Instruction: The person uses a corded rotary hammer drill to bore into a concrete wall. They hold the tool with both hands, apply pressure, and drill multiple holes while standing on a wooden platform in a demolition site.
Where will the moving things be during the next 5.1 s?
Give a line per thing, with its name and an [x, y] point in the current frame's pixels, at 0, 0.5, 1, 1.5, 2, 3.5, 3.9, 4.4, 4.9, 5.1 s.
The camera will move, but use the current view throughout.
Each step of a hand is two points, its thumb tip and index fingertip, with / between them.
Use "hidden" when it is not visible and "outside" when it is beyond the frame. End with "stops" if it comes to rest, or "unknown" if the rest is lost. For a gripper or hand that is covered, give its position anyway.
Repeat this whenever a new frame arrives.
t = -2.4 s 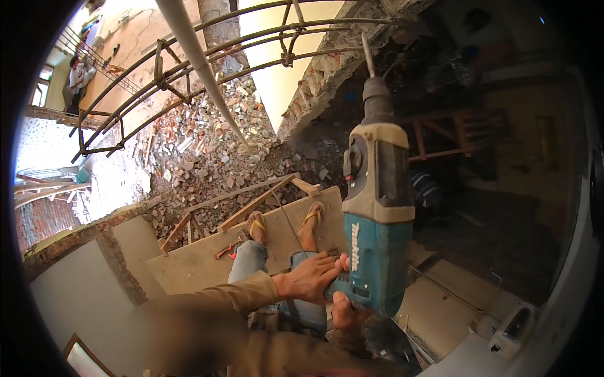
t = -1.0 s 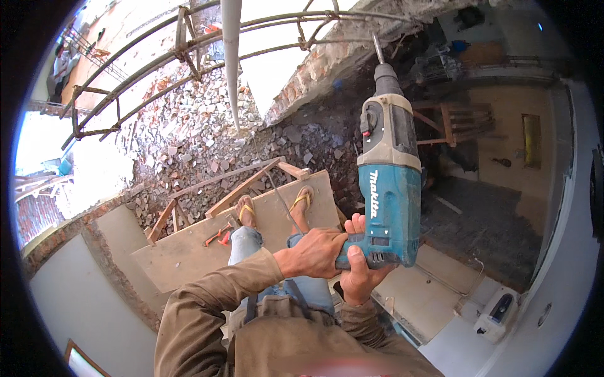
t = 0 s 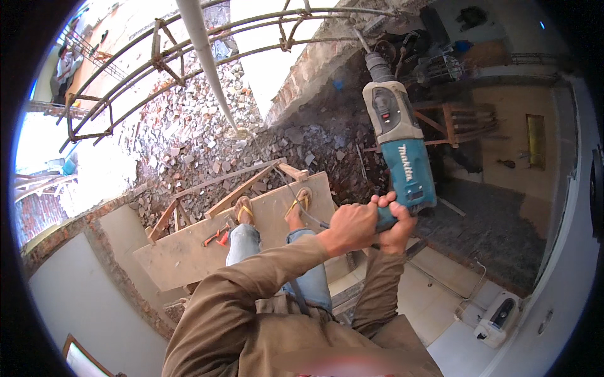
teal Makita rotary hammer drill: [399, 138] [385, 147] [425, 155] [398, 157] [422, 121] [410, 137] [374, 154] [326, 143] [328, 136] [332, 141]
left hand: [369, 228]/[367, 215] [353, 238]/[351, 223] [409, 265]/[406, 243] [362, 268]/[364, 248] [398, 271]/[396, 246] [382, 227]/[379, 208] [347, 241]/[346, 225] [285, 199]/[287, 191] [294, 190]/[296, 178] [297, 204]/[300, 193]
right hand: [394, 205]/[393, 192] [373, 222]/[385, 195] [427, 242]/[449, 207] [369, 246]/[404, 220] [405, 222]/[433, 203] [405, 196]/[404, 190] [361, 222]/[387, 197] [317, 194]/[313, 177] [324, 182]/[318, 170] [326, 194]/[326, 180]

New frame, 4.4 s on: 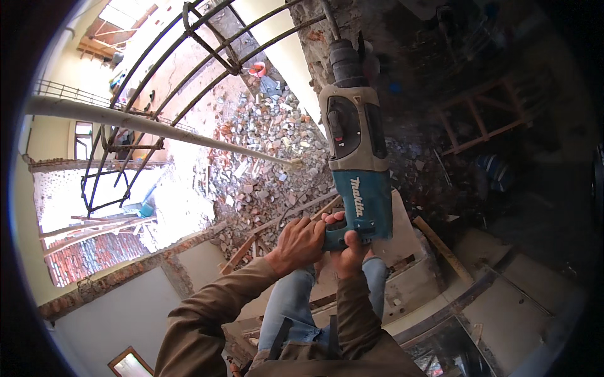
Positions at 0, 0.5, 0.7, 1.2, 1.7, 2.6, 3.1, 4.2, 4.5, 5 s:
teal Makita rotary hammer drill: [358, 162] [362, 152] [364, 158] [378, 152] [431, 85] [316, 142] [287, 155] [373, 145] [392, 167] [443, 191]
left hand: [321, 239]/[321, 230] [335, 225]/[335, 212] [337, 243]/[337, 230] [347, 257]/[348, 233] [421, 326]/[422, 282] [312, 302]/[329, 275] [286, 313]/[302, 288] [325, 292]/[335, 246] [318, 123]/[362, 125] [436, 160]/[439, 162]
right hand: [348, 233]/[347, 210] [362, 214]/[358, 198] [358, 233]/[363, 211] [364, 229]/[372, 220] [423, 278]/[486, 219] [274, 262]/[327, 230] [243, 277]/[287, 241] [328, 280]/[360, 229] [369, 296]/[392, 243] [453, 284]/[440, 251]

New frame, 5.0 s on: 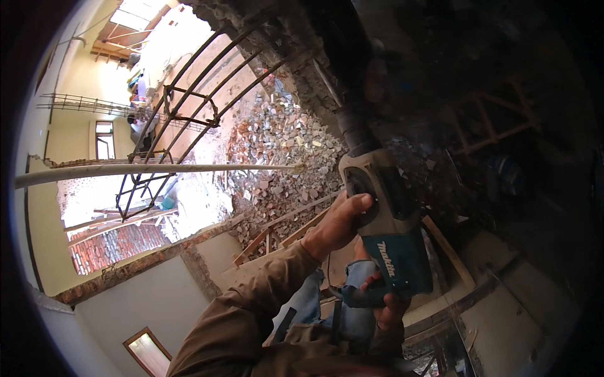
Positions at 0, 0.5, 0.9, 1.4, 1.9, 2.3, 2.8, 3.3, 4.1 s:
teal Makita rotary hammer drill: [384, 217] [354, 191] [360, 175] [353, 166] [343, 165] [321, 188] [321, 171] [333, 182] [324, 168]
left hand: [364, 196]/[384, 191] [322, 153]/[356, 150] [351, 152]/[354, 152] [353, 257]/[340, 237] [345, 239]/[339, 227] [305, 273]/[299, 232] [291, 244]/[286, 214] [296, 255]/[294, 248] [283, 242]/[284, 229]
right hand: [389, 297]/[388, 265] [354, 276]/[362, 261] [379, 233]/[367, 227] [373, 219]/[360, 219] [364, 214]/[354, 208] [329, 255]/[326, 238] [332, 221]/[310, 223] [350, 241]/[318, 231] [338, 224]/[307, 222]

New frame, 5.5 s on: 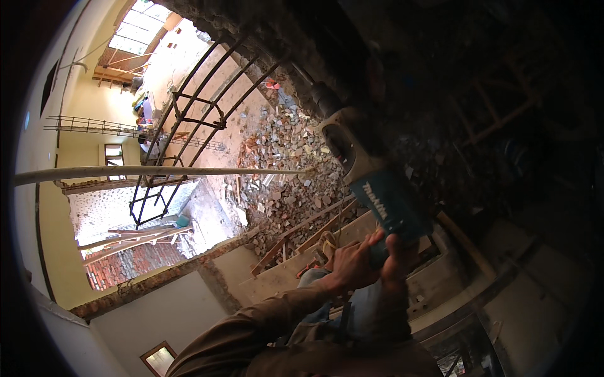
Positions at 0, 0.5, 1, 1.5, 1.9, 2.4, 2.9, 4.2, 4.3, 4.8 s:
teal Makita rotary hammer drill: [367, 170] [402, 133] [420, 84] [419, 70] [386, 120] [334, 170] [333, 174] [370, 207] [371, 209] [379, 148]
left hand: [380, 263]/[376, 227] [440, 228]/[425, 203] [496, 167]/[472, 138] [497, 171]/[481, 159] [435, 212]/[425, 201] [328, 251]/[325, 231] [319, 248]/[314, 241] [352, 286]/[347, 272] [356, 294]/[351, 278] [389, 269]/[378, 246]
right hand: [389, 235]/[392, 220] [452, 181]/[436, 180] [491, 119]/[480, 121] [478, 98]/[469, 101] [428, 157]/[419, 156] [371, 215]/[339, 223] [363, 214]/[333, 214] [362, 277]/[369, 248] [363, 286]/[371, 254] [383, 251]/[400, 210]

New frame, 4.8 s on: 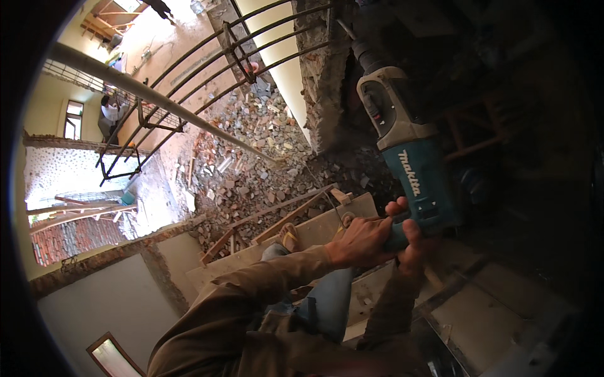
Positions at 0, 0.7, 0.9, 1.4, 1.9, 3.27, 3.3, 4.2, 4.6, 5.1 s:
teal Makita rotary hammer drill: [405, 141] [453, 98] [461, 73] [417, 127] [431, 135] [373, 206] [369, 204] [320, 138] [283, 119] [277, 118]
left hand: [392, 251]/[384, 229] [483, 240]/[472, 184] [512, 227]/[492, 196] [425, 247]/[417, 220] [427, 273]/[423, 243] [337, 311]/[348, 290] [334, 309]/[345, 290] [334, 264]/[343, 235] [340, 257]/[349, 226] [323, 248]/[332, 218]
right hand: [408, 226]/[418, 194] [530, 169]/[495, 167] [552, 130]/[516, 136] [450, 214]/[449, 182] [456, 238]/[471, 200] [338, 297]/[385, 274] [335, 296]/[380, 274] [274, 231]/[331, 202] [247, 220]/[269, 157] [255, 207]/[267, 156]

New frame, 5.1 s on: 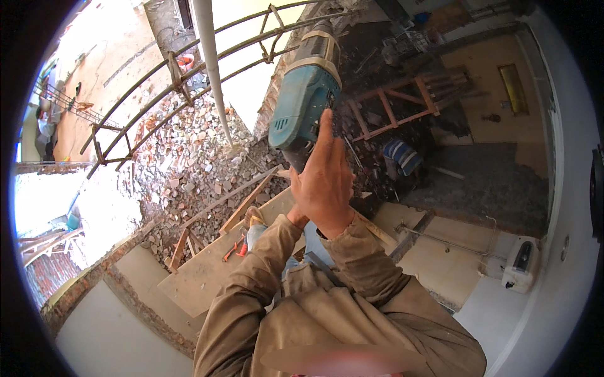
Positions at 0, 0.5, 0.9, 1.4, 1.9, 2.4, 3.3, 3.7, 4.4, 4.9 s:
teal Makita rotary hammer drill: [309, 92] [328, 110] [317, 99] [313, 105] [337, 102] [311, 94] [312, 125] [326, 126] [324, 130] [318, 117]
left hand: [341, 197]/[344, 173] [317, 205]/[321, 183] [333, 203]/[335, 173] [331, 211]/[333, 182] [330, 209]/[337, 180] [340, 190]/[341, 165] [289, 204]/[289, 183] [291, 205]/[291, 186] [293, 197]/[290, 185] [295, 188]/[297, 170]
right hand: [295, 167]/[332, 117] [297, 187]/[325, 153] [292, 177]/[343, 131] [291, 187]/[336, 140] [308, 185]/[331, 149] [299, 171]/[336, 121] [275, 193]/[289, 164] [292, 190]/[304, 163] [295, 190]/[301, 166] [286, 169]/[295, 155]

